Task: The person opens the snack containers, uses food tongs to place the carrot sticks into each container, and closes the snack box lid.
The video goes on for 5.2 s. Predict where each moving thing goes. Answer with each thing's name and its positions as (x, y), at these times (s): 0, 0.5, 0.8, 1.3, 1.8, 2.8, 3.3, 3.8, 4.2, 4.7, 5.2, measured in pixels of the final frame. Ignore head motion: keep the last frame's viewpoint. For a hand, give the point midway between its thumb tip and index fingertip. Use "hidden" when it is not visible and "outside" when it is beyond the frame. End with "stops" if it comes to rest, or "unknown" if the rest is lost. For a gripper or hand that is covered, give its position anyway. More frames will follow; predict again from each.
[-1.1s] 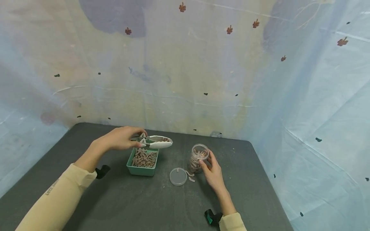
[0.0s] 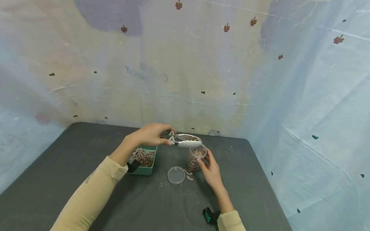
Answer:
metal tongs with white tips: (172, 138) (179, 144) (178, 144) (178, 144) (172, 142) (127, 142) (112, 142) (112, 154) (112, 157) (112, 159) (112, 161)
small bunch of brownish carrot sticks: (193, 139) (197, 145) (196, 146) hidden hidden hidden hidden hidden hidden hidden hidden
left hand: (172, 140) (178, 144) (178, 145) (178, 145) (172, 139) (123, 136) (103, 140) (104, 152) (104, 157) (104, 155) (117, 139)

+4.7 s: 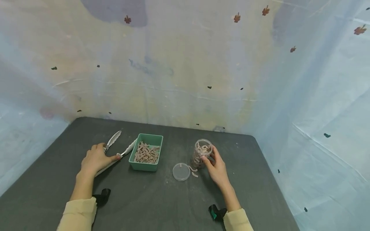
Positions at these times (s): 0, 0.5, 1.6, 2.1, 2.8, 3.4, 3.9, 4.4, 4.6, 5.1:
round clear plastic lid: (181, 171) (181, 171) (181, 171) (182, 171) (181, 166) (186, 151) (199, 139) (203, 146) stops
left hand: (108, 151) (122, 135) (182, 164) (180, 171) (180, 166) (185, 150) (197, 140) (201, 146) stops

